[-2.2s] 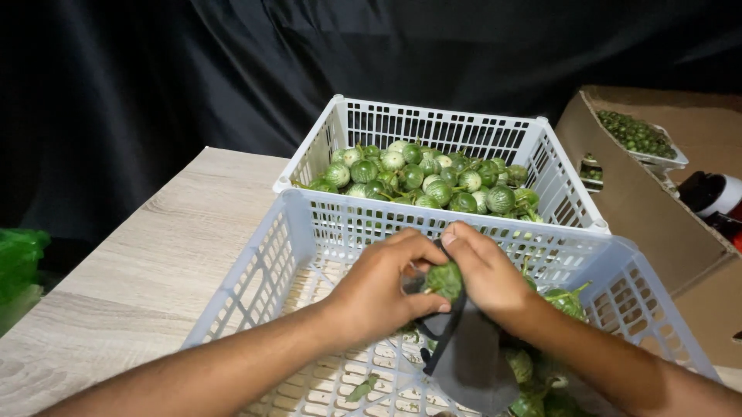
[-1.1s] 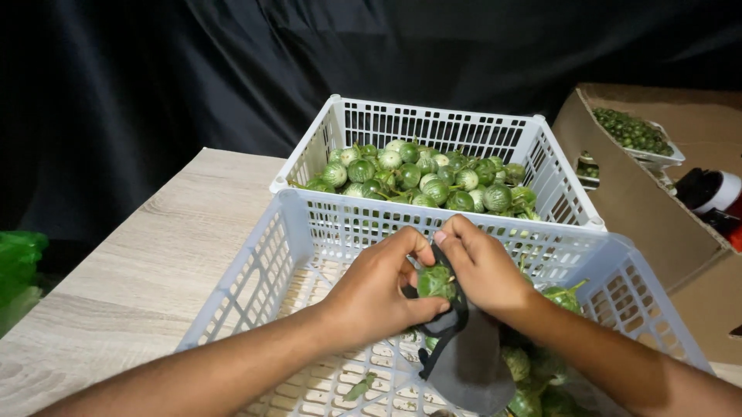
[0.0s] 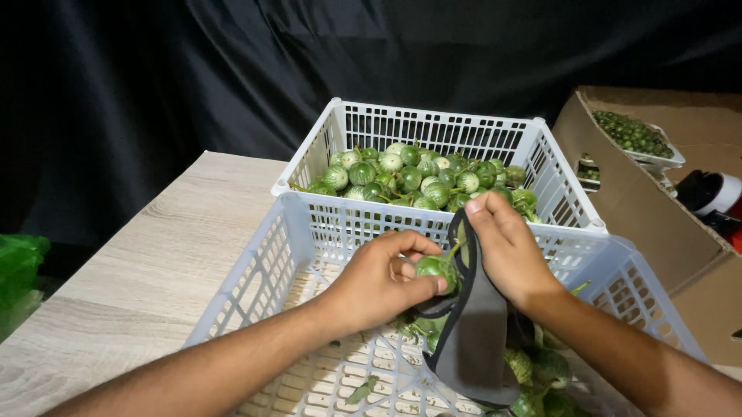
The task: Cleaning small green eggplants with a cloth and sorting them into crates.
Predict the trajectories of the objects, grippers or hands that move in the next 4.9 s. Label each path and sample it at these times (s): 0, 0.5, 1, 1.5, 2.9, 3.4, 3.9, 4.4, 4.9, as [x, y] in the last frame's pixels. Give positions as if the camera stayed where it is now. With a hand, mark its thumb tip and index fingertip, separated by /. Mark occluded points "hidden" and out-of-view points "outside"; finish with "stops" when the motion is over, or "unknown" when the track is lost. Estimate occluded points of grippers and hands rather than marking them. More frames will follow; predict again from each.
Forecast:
grey and green cloth with black trim: [471, 319] [474, 340] [471, 345] [469, 344] [473, 341] [479, 287] [474, 307] [469, 310] [476, 318]
small green eggplant: [436, 273] [427, 281] [398, 238] hidden hidden hidden hidden hidden hidden
small green eggplant: hidden hidden hidden hidden hidden [497, 352] [451, 236] [447, 227] [458, 249]
left hand: [439, 288]/[438, 258] [435, 296]/[421, 266] [410, 250]/[391, 225] [463, 189]/[461, 173] outside/[461, 411] [509, 388]/[509, 352] [462, 257]/[449, 227] [460, 252]/[457, 234] [463, 271]/[456, 249]
right hand: [476, 201]/[469, 221] [440, 233]/[450, 251] [432, 290]/[453, 293] [435, 323]/[434, 277] [458, 307]/[461, 267] [472, 246]/[485, 259] [471, 214]/[466, 216] [454, 211]/[445, 198] [447, 211]/[433, 238]

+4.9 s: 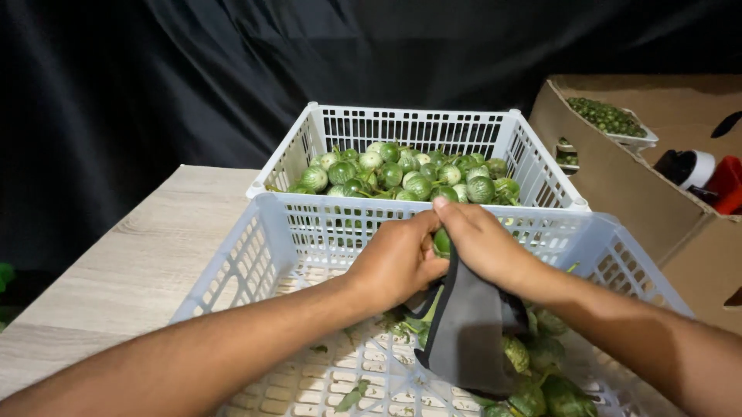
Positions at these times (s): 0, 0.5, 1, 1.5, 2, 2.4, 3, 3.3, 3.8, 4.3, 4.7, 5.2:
grey and green cloth with black trim: [466, 310] [469, 312] [473, 310] [474, 302] [468, 295] [460, 299] [459, 301] [465, 299] [466, 297] [468, 301] stops
small green eggplant: [442, 241] [445, 245] [448, 241] [459, 245] [448, 219] [432, 212] [431, 210] [441, 217] [449, 212] [450, 229] [463, 237] [458, 218]
left hand: [449, 263]/[440, 241] [454, 268]/[443, 244] [452, 269]/[443, 237] [454, 268]/[466, 226] [454, 237]/[443, 191] [445, 223]/[423, 202] [443, 225]/[421, 205] [446, 240]/[431, 206] [453, 235]/[446, 197] [449, 251]/[445, 211] [461, 256]/[456, 219] [463, 241]/[444, 207]
right hand: [427, 202]/[416, 231] [432, 201]/[424, 238] [439, 196]/[431, 233] [450, 186]/[444, 216] [464, 167]/[448, 192] [444, 198]/[425, 187] [450, 194]/[422, 181] [458, 187]/[438, 187] [466, 181]/[452, 193] [455, 193]/[446, 205] [456, 192]/[447, 206] [461, 181]/[452, 213]

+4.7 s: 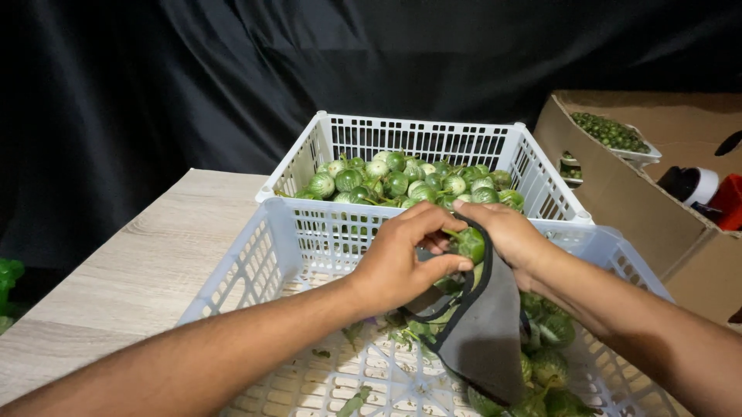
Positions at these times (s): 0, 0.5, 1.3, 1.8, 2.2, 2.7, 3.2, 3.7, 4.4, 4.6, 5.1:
grey and green cloth with black trim: [481, 315] [478, 312] [475, 317] [465, 319] [460, 313] [461, 315] [460, 354] [466, 363] [474, 366] [476, 368] [480, 358]
small green eggplant: [468, 246] [463, 227] [458, 233] [434, 219] [426, 211] [431, 208] [400, 180] [421, 156] [405, 205] [404, 209] [479, 155]
left hand: [466, 265]/[462, 228] [468, 250]/[450, 216] [459, 255]/[449, 223] [443, 225]/[432, 212] [434, 217]/[418, 212] [436, 215]/[420, 202] [404, 185]/[387, 177] [430, 164]/[417, 151] [410, 212]/[401, 197] [411, 215]/[403, 201] [484, 168]/[476, 154]
right hand: [462, 202]/[452, 215] [467, 191]/[457, 222] [466, 194]/[451, 217] [451, 206]/[432, 202] [435, 224]/[427, 214] [432, 229]/[426, 242] [411, 298]/[430, 308] [404, 345]/[411, 317] [410, 349]/[414, 318] [412, 351]/[422, 322] [439, 339]/[433, 326]

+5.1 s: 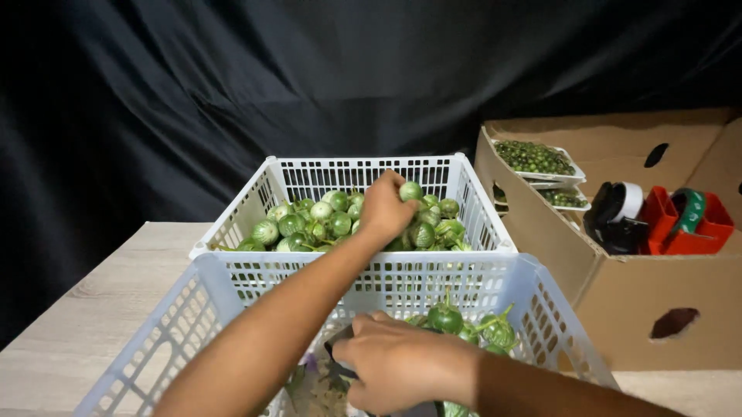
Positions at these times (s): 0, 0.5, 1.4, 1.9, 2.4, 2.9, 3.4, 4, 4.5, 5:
grey and green cloth with black trim: [400, 405] [394, 395] [412, 383] [415, 293] [416, 307] [397, 349] [379, 370] [393, 361] [386, 373] [405, 357]
small green eggplant: [409, 192] [416, 207] hidden hidden hidden hidden hidden hidden hidden hidden
small green eggplant: hidden hidden hidden hidden [386, 380] [338, 293] [335, 287] [346, 305] [341, 307] [360, 309]
left hand: [415, 204]/[406, 192] [419, 216]/[412, 196] outside outside outside/[404, 371] [351, 313]/[331, 270] [350, 299]/[336, 272] [362, 327]/[344, 278] [356, 327]/[345, 289] [362, 333]/[362, 283]
right hand: [354, 391]/[357, 374] [371, 364]/[359, 318] [409, 305]/[406, 311] [446, 188]/[441, 192] [403, 211]/[408, 231] [366, 271]/[364, 276] [345, 288]/[342, 268] [367, 275]/[351, 277] [357, 278]/[359, 269] [374, 265]/[365, 280]

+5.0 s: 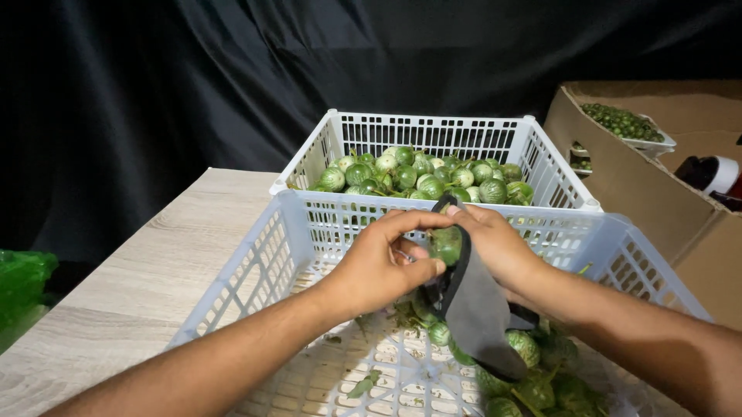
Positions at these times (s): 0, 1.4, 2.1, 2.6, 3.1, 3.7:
small green eggplant: [445, 244] [439, 247] [449, 270] [448, 254] [439, 252] [456, 259]
left hand: [447, 267]/[448, 221] [437, 265]/[438, 227] [455, 293]/[451, 255] [450, 275]/[456, 244] [439, 275]/[441, 212] [451, 277]/[452, 236]
right hand: [448, 212]/[438, 225] [451, 204]/[428, 218] [449, 208]/[435, 224] [461, 191]/[450, 216] [446, 210]/[426, 217] [456, 200]/[473, 237]

